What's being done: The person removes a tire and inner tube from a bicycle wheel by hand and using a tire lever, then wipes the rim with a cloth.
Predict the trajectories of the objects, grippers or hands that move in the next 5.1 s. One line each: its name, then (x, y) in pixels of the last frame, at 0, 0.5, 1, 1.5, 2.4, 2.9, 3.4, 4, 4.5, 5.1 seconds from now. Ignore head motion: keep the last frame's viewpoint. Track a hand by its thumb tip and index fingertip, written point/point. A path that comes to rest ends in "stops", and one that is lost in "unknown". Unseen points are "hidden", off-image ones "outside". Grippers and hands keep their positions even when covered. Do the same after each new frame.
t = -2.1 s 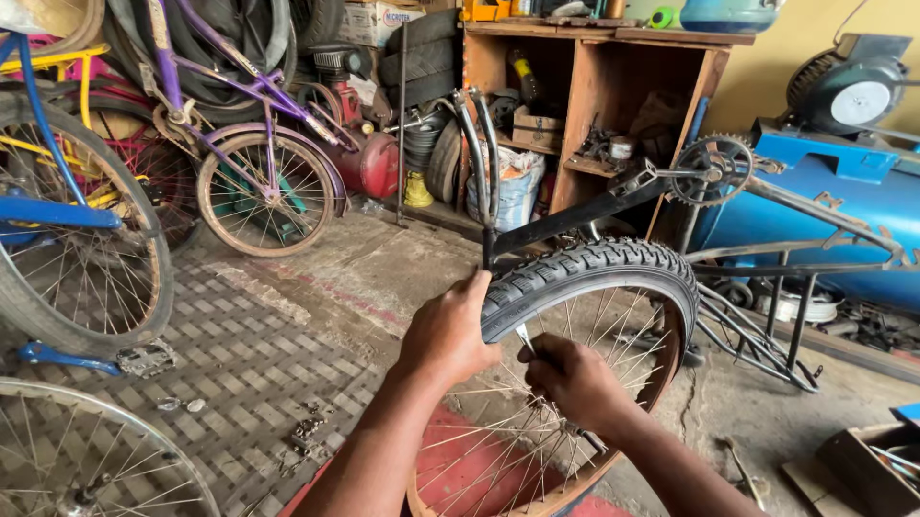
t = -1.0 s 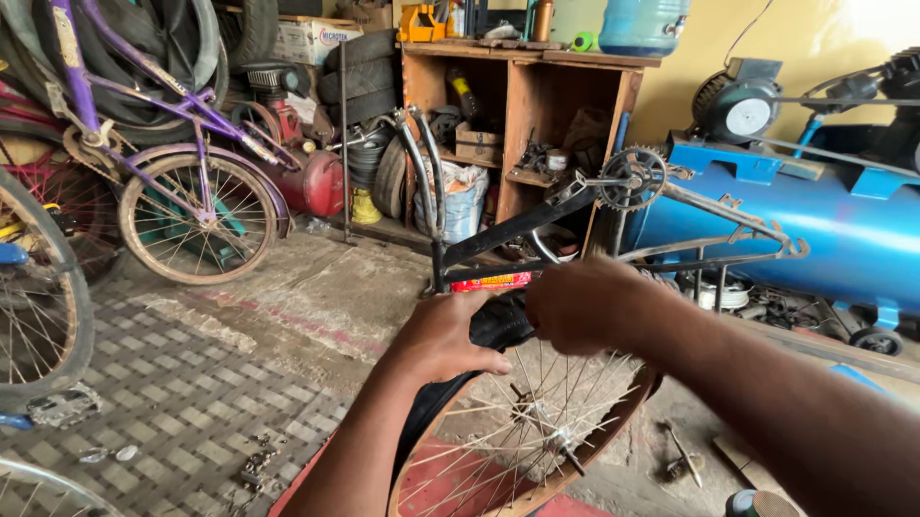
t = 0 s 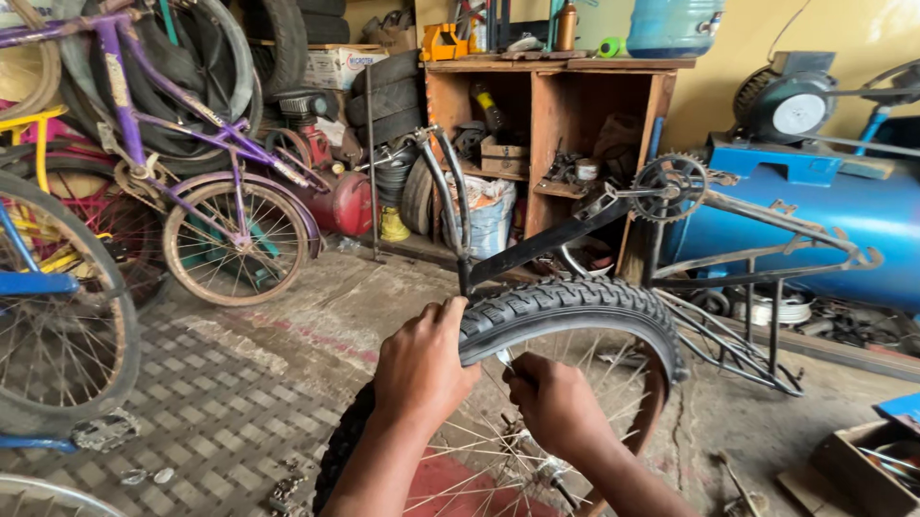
bicycle wheel with black knobby tire: (517, 438) (512, 440) (550, 472) (526, 456) (513, 456) (536, 474) (552, 480) (504, 471) (512, 477) (523, 483)
metal tire lever: (510, 368) (521, 361) (517, 374) (512, 388) (526, 372) (553, 374) (590, 376) (553, 400) (526, 374) (528, 381)
left hand: (471, 364)/(456, 305) (482, 366)/(469, 325) (532, 402)/(503, 335) (473, 394)/(462, 361) (491, 365)/(489, 318) (553, 394)/(535, 331) (556, 405)/(532, 342) (497, 382)/(475, 303) (501, 366)/(499, 314) (539, 392)/(527, 334)
right hand: (516, 380)/(511, 377) (529, 372)/(528, 375) (578, 367)/(587, 372) (526, 406)/(530, 406) (524, 384)/(520, 388) (596, 372)/(597, 374) (604, 391)/(597, 383) (560, 422)/(565, 430) (525, 384)/(526, 396) (585, 383)/(587, 386)

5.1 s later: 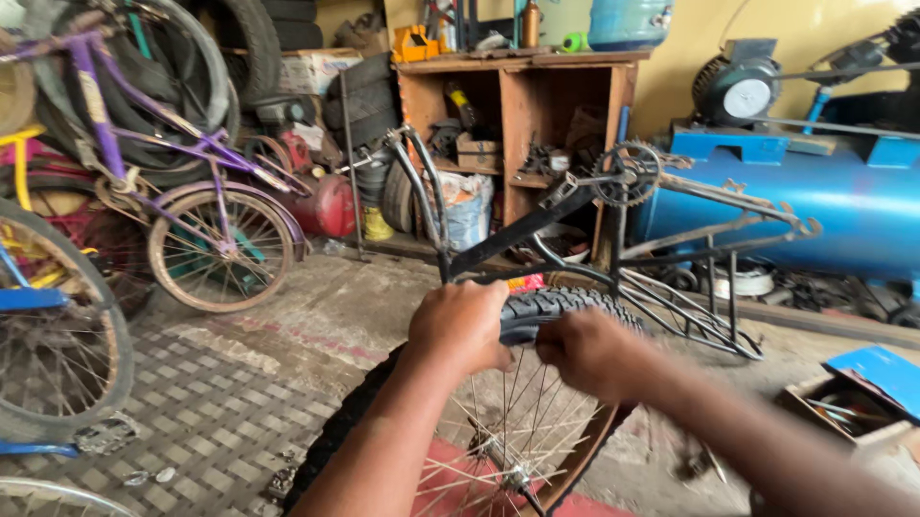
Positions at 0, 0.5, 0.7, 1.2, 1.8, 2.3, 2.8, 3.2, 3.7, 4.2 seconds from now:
bicycle wheel with black knobby tire: (492, 442) (487, 458) (458, 449) (422, 439) (422, 444) (449, 469) (418, 459) (400, 411) (406, 414) (424, 427)
metal tire lever: (496, 357) (498, 362) (499, 364) (436, 351) (433, 346) (423, 346) (414, 346) (407, 346) (399, 338) hidden
left hand: (503, 364)/(491, 314) (488, 370)/(475, 318) (436, 361)/(420, 322) (401, 334)/(395, 298) (407, 335)/(401, 304) (484, 392)/(454, 344) (423, 353)/(401, 320) (371, 344)/(335, 298) (374, 334)/(368, 297) (419, 349)/(415, 314)
right hand: (543, 353)/(547, 356) (547, 335)/(552, 341) (519, 373)/(516, 379) (439, 368)/(436, 372) (432, 354)/(429, 362) (515, 355)/(526, 354) (479, 358)/(493, 361) (410, 355)/(406, 360) (398, 343)/(387, 349) (458, 343)/(459, 344)

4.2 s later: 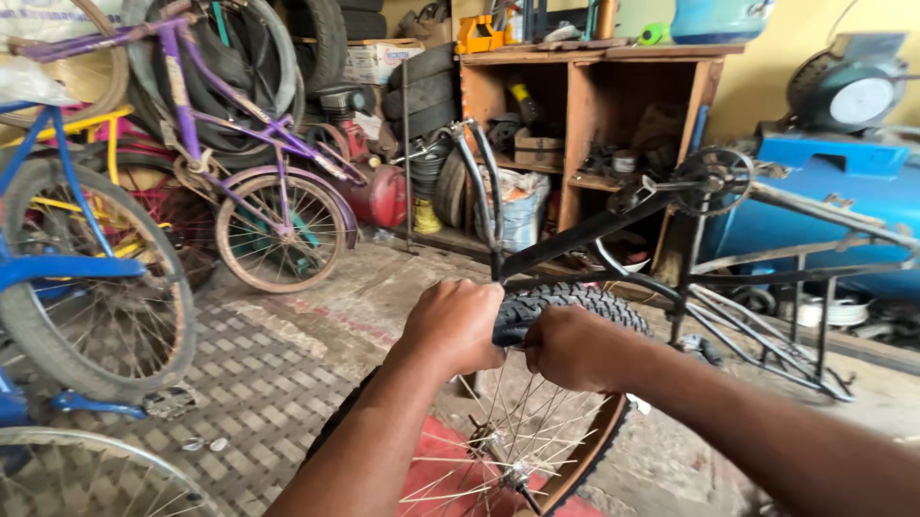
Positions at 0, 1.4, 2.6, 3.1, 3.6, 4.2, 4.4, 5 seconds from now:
bicycle wheel with black knobby tire: (492, 442) (447, 427) (481, 450) (486, 456) (463, 446) (486, 444) stops
metal tire lever: hidden (448, 344) hidden (622, 421) (504, 358) (615, 417) (633, 398) (605, 336)
left hand: (489, 356)/(487, 318) (433, 331)/(425, 287) (489, 331)/(488, 324) (498, 338)/(501, 332) (482, 370)/(470, 324) (496, 350)/(493, 328) (501, 354)/(494, 331) (529, 364)/(512, 321)
right hand: (531, 354)/(531, 354) (451, 356)/(441, 362) (518, 359)/(508, 374) (543, 361)/(552, 391) (503, 363)/(494, 380) (541, 356)/(549, 385) (541, 349)/(565, 379) (574, 334)/(606, 342)

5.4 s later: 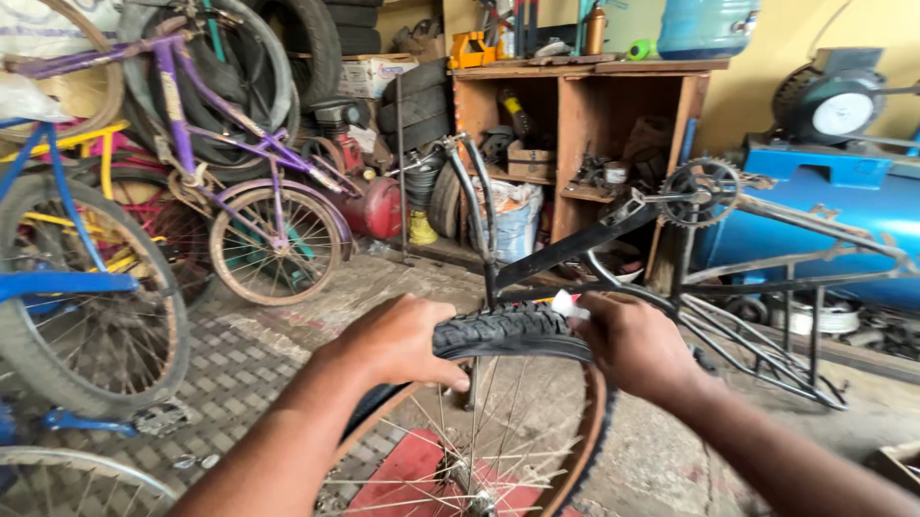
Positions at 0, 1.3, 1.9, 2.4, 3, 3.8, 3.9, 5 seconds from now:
bicycle wheel with black knobby tire: (463, 467) (497, 423) (507, 401) (486, 402) (502, 415) (513, 423) (513, 423) (579, 446)
metal tire lever: (574, 310) (560, 328) (542, 344) (530, 354) (484, 360) (483, 359) (483, 360) (626, 370)
left hand: (462, 387)/(446, 348) (513, 371)/(518, 365) (530, 302)/(471, 275) (468, 333)/(426, 295) (480, 310)/(447, 315) (512, 320)/(458, 303) (510, 321)/(456, 304) (646, 320)/(582, 323)
right hand: (569, 317)/(576, 298) (535, 374)/(545, 304) (552, 392)/(568, 360) (537, 369)/(539, 380) (511, 321)/(494, 327) (486, 367)/(477, 381) (486, 369)/(475, 383) (645, 386)/(644, 398)

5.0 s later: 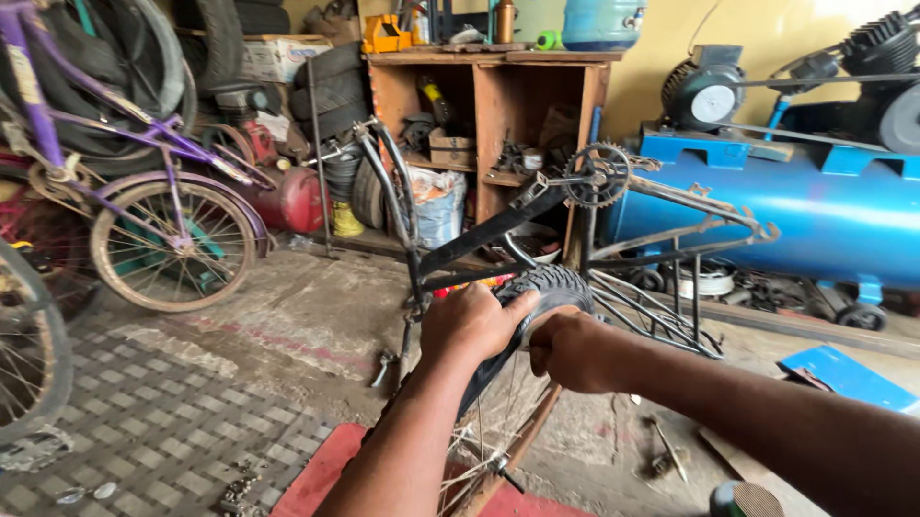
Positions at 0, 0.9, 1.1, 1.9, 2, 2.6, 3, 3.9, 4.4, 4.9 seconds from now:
bicycle wheel with black knobby tire: (482, 424) (492, 425) (525, 426) (463, 414) (463, 417) (439, 416) (428, 413) (436, 400) (419, 415) (394, 411)
metal tire lever: (526, 346) hidden hidden hidden hidden hidden (445, 304) (445, 273) (446, 254) (379, 366)
left hand: (538, 297)/(484, 305) (507, 344)/(480, 291) (564, 362)/(528, 322) (457, 345)/(432, 317) (459, 346)/(437, 316) (420, 349)/(393, 319) (408, 356)/(371, 318) (435, 317)/(404, 300) (408, 313)/(370, 272) (332, 300)/(318, 307)
right hand: (543, 359)/(543, 371) (557, 344)/(550, 344) (603, 342)/(596, 344) (523, 331)/(522, 332) (508, 305)/(521, 312) (480, 349)/(478, 344) (458, 292)/(459, 304) (464, 266)/(482, 251) (458, 274)/(447, 259) (398, 373)/(393, 369)

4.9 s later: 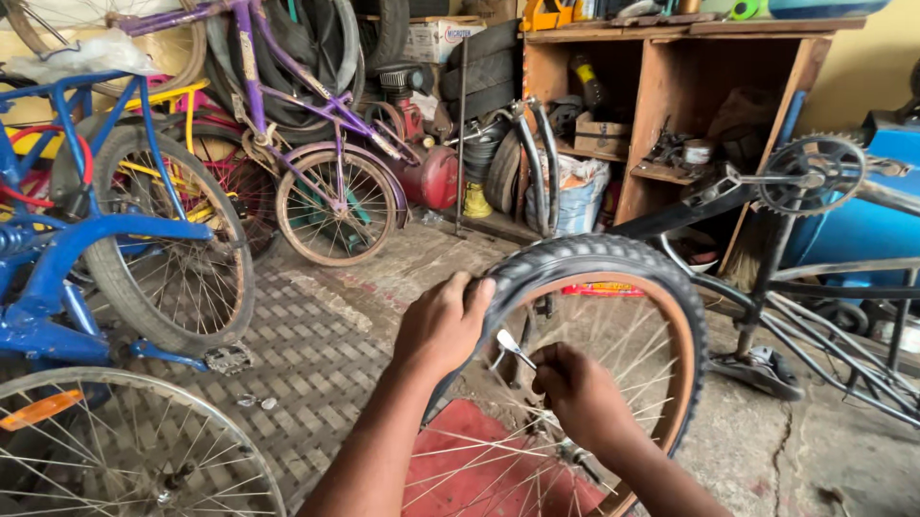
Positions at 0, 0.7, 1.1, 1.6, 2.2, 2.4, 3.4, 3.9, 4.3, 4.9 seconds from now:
bicycle wheel with black knobby tire: (539, 409) (556, 409) (560, 405) (588, 408) (608, 414) (633, 417) (671, 423) (755, 383) (624, 408) (595, 401)
metal tire lever: (523, 356) (547, 337) (562, 335) (605, 337) (661, 339) (684, 341) (865, 381) outside (730, 308) (593, 329)
left hand: (492, 281)/(472, 285) (523, 277)/(493, 290) (551, 279)/(516, 294) (596, 277)/(566, 319) (647, 346)/(597, 305) (678, 318)/(622, 303) (710, 296)/(663, 306) (817, 324)/(768, 319) (625, 328)/(596, 259) (572, 324)/(545, 272)
right hand: (543, 368)/(537, 363) (553, 352)/(543, 353) (562, 345)/(549, 349) (652, 342)/(638, 343) (657, 355)/(638, 381) (688, 345)/(697, 390) (740, 318)/(815, 375) outside (766, 327)/(764, 342) (600, 343)/(594, 361)

